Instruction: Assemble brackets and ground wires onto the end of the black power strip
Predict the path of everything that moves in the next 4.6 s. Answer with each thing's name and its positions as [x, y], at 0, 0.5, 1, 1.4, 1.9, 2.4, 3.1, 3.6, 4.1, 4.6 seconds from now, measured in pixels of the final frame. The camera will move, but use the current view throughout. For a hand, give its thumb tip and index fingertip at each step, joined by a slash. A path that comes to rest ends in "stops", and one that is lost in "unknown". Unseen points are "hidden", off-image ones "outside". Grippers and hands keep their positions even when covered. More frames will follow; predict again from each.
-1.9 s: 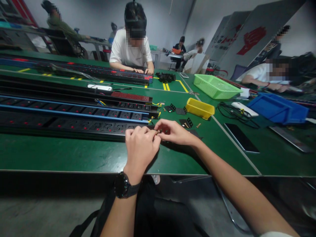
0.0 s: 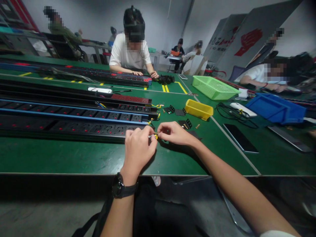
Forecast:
left hand: [152, 136]/[153, 136] [153, 136]/[154, 136] [152, 136]/[153, 133] [152, 135]/[154, 136] [152, 136]/[154, 133] [146, 134]/[151, 130] [150, 135]/[154, 136] [150, 136]/[153, 137] [149, 136]/[153, 136] [151, 137]/[154, 134]
right hand: [160, 136]/[159, 137] [161, 136]/[159, 137] [157, 136]/[159, 138] [157, 135]/[159, 138] [157, 135]/[160, 138] [157, 137]/[159, 137] [158, 137]/[160, 138] [155, 139]/[157, 139] stops

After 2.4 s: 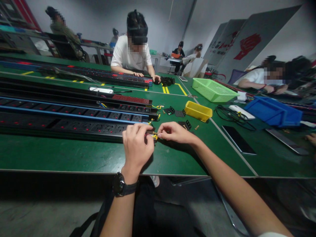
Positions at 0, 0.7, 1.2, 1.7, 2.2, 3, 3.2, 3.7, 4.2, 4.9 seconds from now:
left hand: [147, 134]/[152, 130] [151, 135]/[154, 136] [151, 136]/[153, 137] [150, 136]/[153, 137] [151, 137]/[154, 134] [151, 137]/[155, 135] [151, 137]/[155, 136] [157, 137]/[155, 134] stops

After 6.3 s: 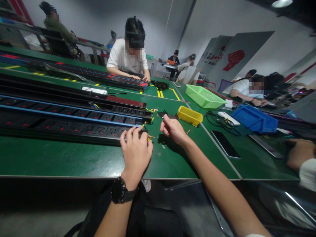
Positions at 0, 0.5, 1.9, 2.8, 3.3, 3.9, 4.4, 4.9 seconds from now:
small copper crimp sleeve: [188, 132] [188, 132] [188, 132] [188, 132] [188, 132] [184, 128] [173, 117] hidden
right hand: [164, 114]/[161, 130] [175, 110]/[182, 120] [171, 112]/[178, 121] [172, 112]/[178, 120] [191, 118]/[191, 124] [185, 128]/[187, 132] [174, 119]/[173, 118] [163, 127]/[161, 126]

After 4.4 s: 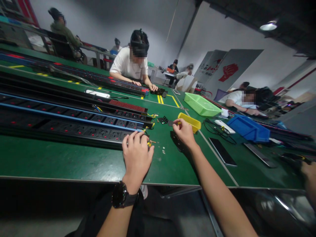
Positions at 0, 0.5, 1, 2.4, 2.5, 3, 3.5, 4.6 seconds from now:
right hand: [174, 125]/[173, 124] [163, 132]/[162, 131] [161, 134]/[160, 134] stops

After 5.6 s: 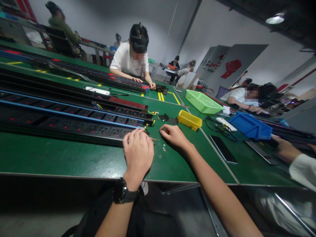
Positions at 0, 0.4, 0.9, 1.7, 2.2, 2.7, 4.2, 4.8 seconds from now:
left hand: [148, 138]/[149, 138] [149, 139]/[150, 140] [152, 142]/[150, 138] [149, 139]/[148, 136] [152, 136]/[152, 129] [154, 120]/[153, 119] [143, 121]/[142, 122] [142, 123]/[142, 123]
right hand: [161, 132]/[160, 133] [161, 132]/[160, 133] [161, 132]/[160, 133] [159, 132]/[157, 131] [153, 118]/[152, 116] [150, 112]/[147, 110] [147, 120]/[147, 125] [145, 123]/[145, 127]

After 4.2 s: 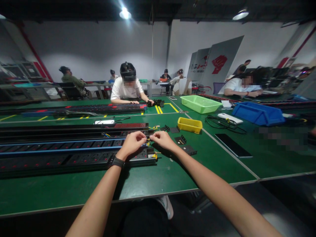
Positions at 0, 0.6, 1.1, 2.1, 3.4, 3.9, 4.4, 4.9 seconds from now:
right hand: [150, 137]/[152, 141] [149, 139]/[150, 143] [147, 138]/[148, 141] [146, 140]/[146, 139] [148, 139]/[147, 140] [153, 132]/[153, 136] stops

